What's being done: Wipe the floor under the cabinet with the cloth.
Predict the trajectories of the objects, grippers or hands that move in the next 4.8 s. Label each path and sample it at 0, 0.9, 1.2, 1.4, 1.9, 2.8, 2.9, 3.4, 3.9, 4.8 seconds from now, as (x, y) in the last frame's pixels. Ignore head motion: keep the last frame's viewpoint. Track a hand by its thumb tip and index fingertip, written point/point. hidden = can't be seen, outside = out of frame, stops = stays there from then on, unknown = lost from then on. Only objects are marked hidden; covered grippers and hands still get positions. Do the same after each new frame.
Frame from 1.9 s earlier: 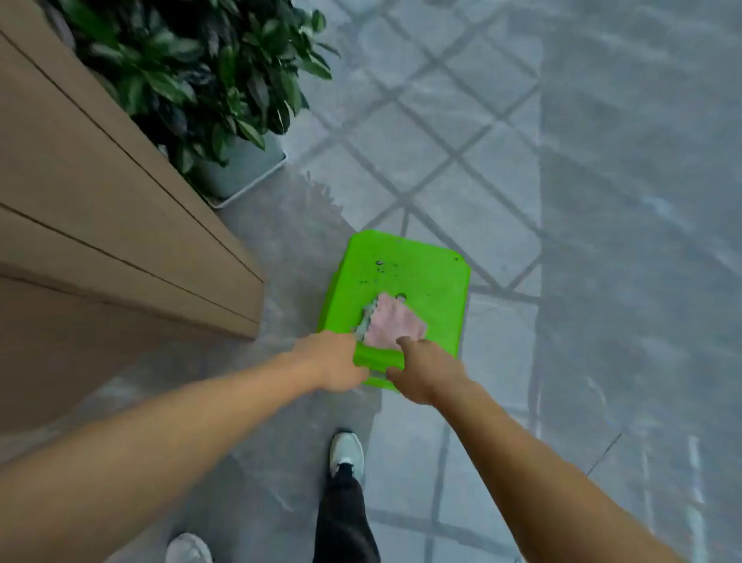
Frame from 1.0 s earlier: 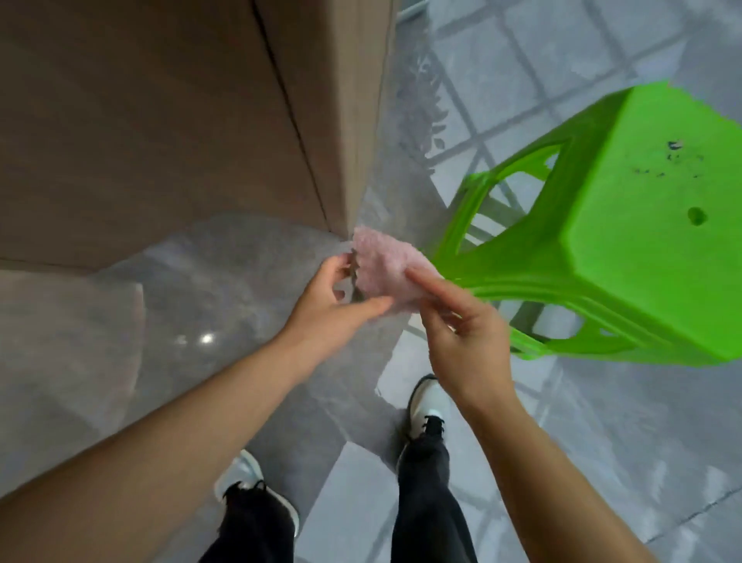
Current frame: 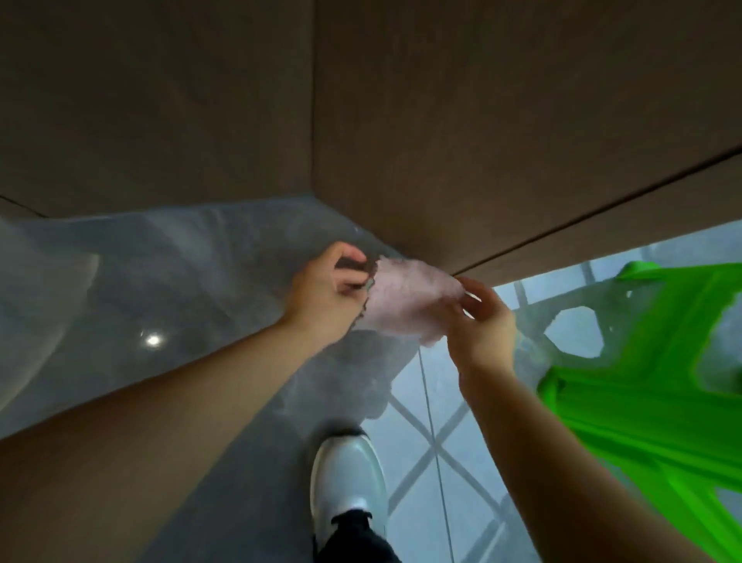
pink and green cloth: (408, 298) (396, 279) (389, 278) (286, 219) (393, 263) (449, 303) (454, 306) (323, 223) (382, 268) (468, 312)
left hand: (361, 298)/(367, 272) (310, 307)/(295, 278) (294, 313)/(280, 288) (274, 284)/(250, 238) (292, 307)/(252, 267) stops
right hand: (448, 305)/(451, 285) (394, 309)/(398, 281) (307, 242)/(369, 243) (209, 241)/(250, 206) (388, 298)/(395, 267) (429, 323)/(441, 291) (431, 321)/(451, 292) (304, 254)/(306, 212) (338, 296)/(364, 252) (434, 357)/(436, 319)

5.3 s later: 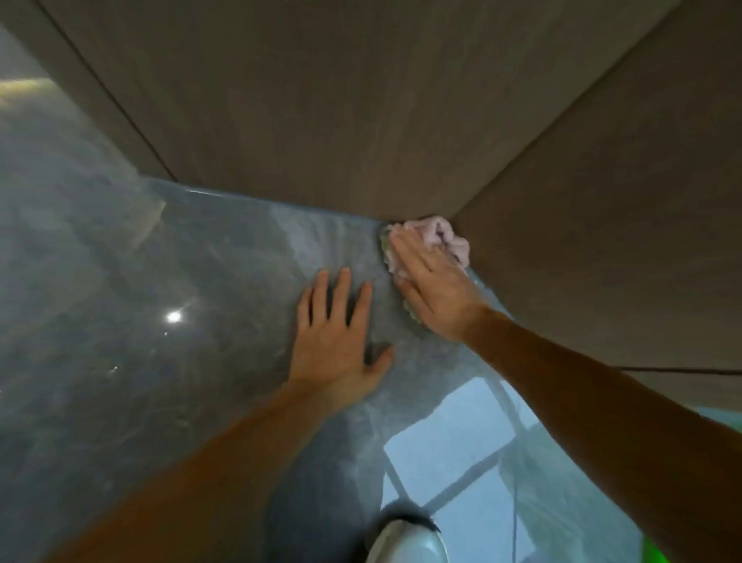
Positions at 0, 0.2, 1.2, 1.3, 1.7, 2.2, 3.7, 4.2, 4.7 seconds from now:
pink and green cloth: (427, 246) (431, 258) (406, 243) (353, 233) (193, 230) (63, 148) (90, 219) (136, 216) (416, 258)
left hand: (386, 347)/(363, 288) (269, 300)/(237, 255) (206, 282)/(148, 245) (205, 282)/(149, 245) (59, 267)/(27, 229) outside unknown
right hand: (403, 275)/(400, 233) (410, 300)/(418, 257) (351, 264)/(380, 243) (287, 254)/(326, 229) (240, 293)/(216, 219) (35, 195)/(74, 146) (98, 284)/(118, 221) (206, 263)/(182, 220) (431, 307)/(439, 261)

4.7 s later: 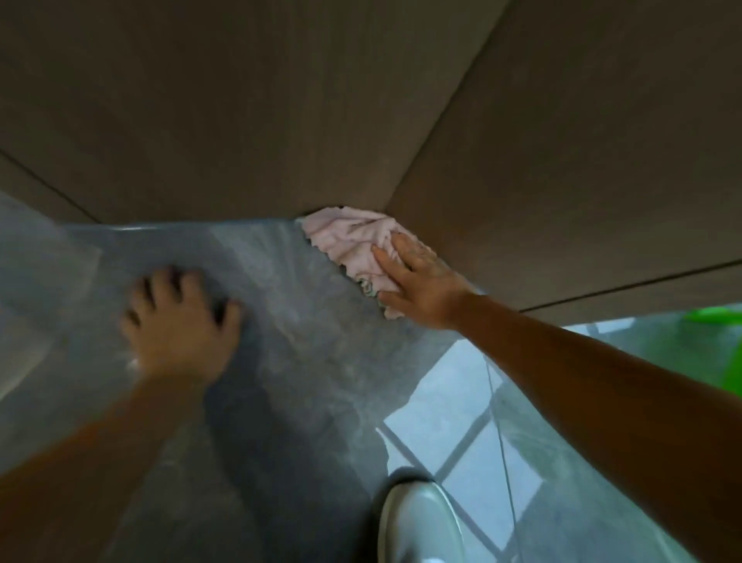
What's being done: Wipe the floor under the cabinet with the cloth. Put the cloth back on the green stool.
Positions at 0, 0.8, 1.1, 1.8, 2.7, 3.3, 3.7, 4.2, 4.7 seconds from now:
pink and green cloth: (357, 246) (540, 359) (566, 344) (582, 293) (551, 349) (508, 425) (554, 428) (556, 464) hidden
left hand: (221, 305)/(177, 290) (484, 402)/(469, 347) (510, 419)/(507, 351) (470, 405)/(500, 354) (476, 411)/(498, 359) (522, 393)/(518, 389) (590, 378)/(577, 391) (520, 480)/(531, 431) unknown
right hand: (382, 289)/(379, 244) (532, 398)/(555, 360) (557, 359)/(572, 332) (556, 311)/(575, 284) (527, 375)/(525, 344) (555, 428)/(553, 403) (614, 451)/(587, 425) (603, 490)/(608, 496) unknown

